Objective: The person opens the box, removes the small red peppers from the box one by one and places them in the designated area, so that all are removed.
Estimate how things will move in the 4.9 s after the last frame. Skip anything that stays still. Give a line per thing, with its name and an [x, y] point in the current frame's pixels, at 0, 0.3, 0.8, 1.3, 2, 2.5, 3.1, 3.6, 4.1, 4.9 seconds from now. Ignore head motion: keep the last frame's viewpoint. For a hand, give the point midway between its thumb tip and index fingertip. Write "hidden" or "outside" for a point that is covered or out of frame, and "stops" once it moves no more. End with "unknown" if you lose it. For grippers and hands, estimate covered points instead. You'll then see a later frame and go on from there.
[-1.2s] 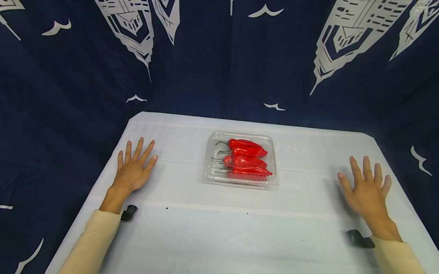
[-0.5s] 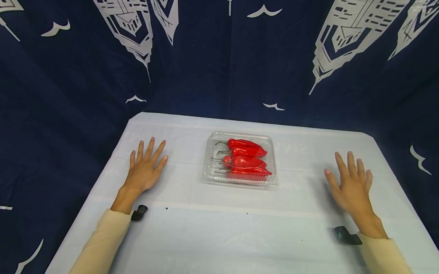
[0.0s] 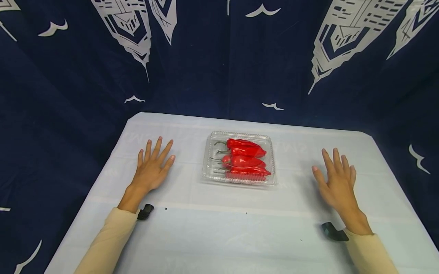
right hand: [325, 159] [316, 158] [299, 154] [282, 153] [271, 155] stops

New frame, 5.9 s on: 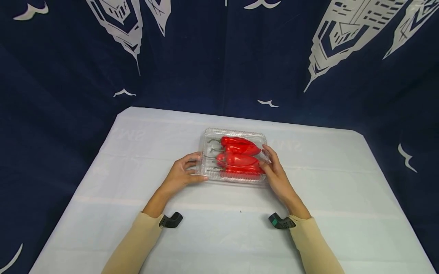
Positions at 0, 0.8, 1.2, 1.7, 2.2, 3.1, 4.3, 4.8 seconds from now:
right hand: [266, 154] [266, 154] [267, 154] [267, 154] [267, 154] [274, 150] [274, 155] [272, 157]

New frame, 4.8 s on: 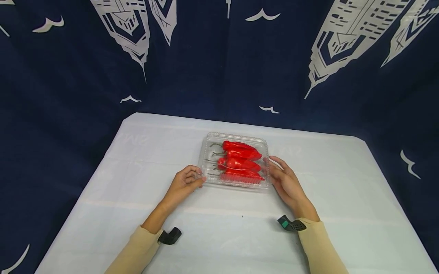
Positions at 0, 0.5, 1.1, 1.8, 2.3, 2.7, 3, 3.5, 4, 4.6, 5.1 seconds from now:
right hand: [274, 162] [273, 162] [272, 168] [271, 174] [269, 178] [269, 182] [269, 183] [276, 176] [275, 176] [271, 167] [269, 164]

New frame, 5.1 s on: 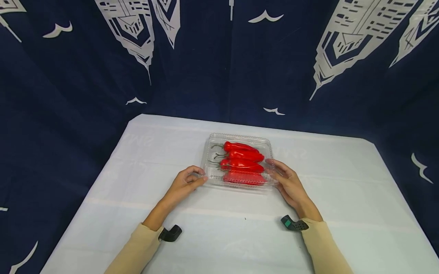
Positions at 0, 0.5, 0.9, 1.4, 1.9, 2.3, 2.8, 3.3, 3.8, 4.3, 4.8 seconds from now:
clear plastic clamshell box: [239, 161] [240, 140] stops
left hand: [211, 176] [210, 176] [209, 167] [211, 160] [210, 155] stops
right hand: [273, 166] [273, 166] [273, 166] [273, 166] [272, 166] [278, 159] [269, 157] [251, 169] [244, 176] stops

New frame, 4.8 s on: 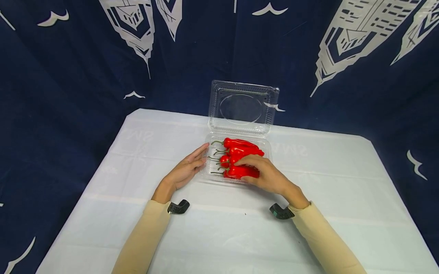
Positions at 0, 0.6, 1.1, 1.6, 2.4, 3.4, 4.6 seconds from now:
small red pepper: [244, 172] [245, 172] [247, 169] [260, 161] [283, 154] [292, 156] [286, 159]
right hand: [243, 173] [244, 174] [245, 171] [257, 160] [282, 150] [290, 144] [288, 149]

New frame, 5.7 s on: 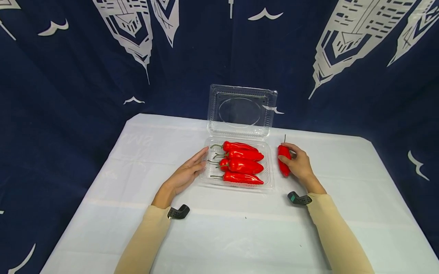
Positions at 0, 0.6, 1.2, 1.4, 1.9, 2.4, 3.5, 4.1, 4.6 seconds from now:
right hand: [286, 150] [287, 149] [289, 149] [290, 148] [292, 145] [281, 143] [249, 163] [247, 166] [246, 168]

